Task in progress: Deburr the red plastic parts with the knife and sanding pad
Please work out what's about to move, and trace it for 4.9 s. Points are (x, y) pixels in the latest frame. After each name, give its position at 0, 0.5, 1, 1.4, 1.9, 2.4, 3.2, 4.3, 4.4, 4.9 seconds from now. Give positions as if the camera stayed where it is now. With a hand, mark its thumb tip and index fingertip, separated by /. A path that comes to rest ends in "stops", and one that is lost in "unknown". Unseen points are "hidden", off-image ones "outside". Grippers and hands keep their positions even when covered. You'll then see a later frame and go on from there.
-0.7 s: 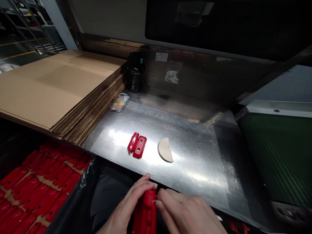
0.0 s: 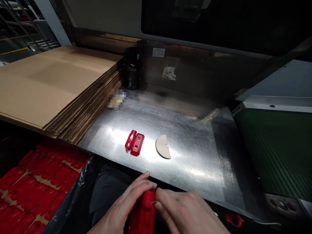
red plastic part: (143, 213) (144, 210) (145, 206) (146, 206) (148, 210) (149, 212) (147, 211) (141, 202) (144, 205) (130, 199)
deburring knife with pale handle: (155, 203) (155, 198) (155, 194) (156, 194) (158, 201) (159, 203) (161, 201) (194, 171) (200, 158) (201, 158)
left hand: (140, 198)/(154, 186) (142, 197)/(154, 182) outside/(152, 180) (143, 195)/(155, 179) (144, 199)/(158, 183) (145, 202)/(160, 185) outside/(157, 185) outside/(143, 173) outside/(145, 179) outside/(126, 172)
right hand: (155, 200)/(160, 214) (156, 198)/(159, 213) (156, 194)/(158, 208) (158, 194)/(159, 211) (160, 199)/(161, 211) (162, 203)/(161, 210) (157, 195)/(166, 207) (185, 163)/(181, 159) (201, 155)/(198, 148) (159, 149)/(166, 143)

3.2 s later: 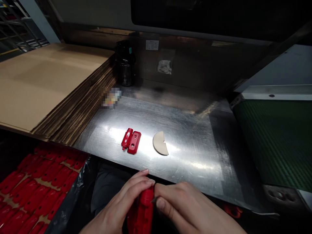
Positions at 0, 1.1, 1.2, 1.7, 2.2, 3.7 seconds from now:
red plastic part: (141, 211) (137, 201) (140, 204) (125, 199) (107, 177) (108, 175)
deburring knife with pale handle: (155, 200) (189, 167) (197, 153) stops
beige half-round sanding pad: (159, 143) (159, 143) (159, 143) (158, 141) (132, 185) (130, 179)
left hand: outside/(152, 184) outside/(139, 172) outside/(141, 177) outside/(122, 171) (115, 196)/(99, 162) (111, 200)/(101, 159)
right hand: (151, 195)/(162, 205) (182, 159)/(177, 155) (198, 150)/(195, 142) (156, 146)/(163, 140) (128, 192)/(127, 191) (128, 189)/(125, 190)

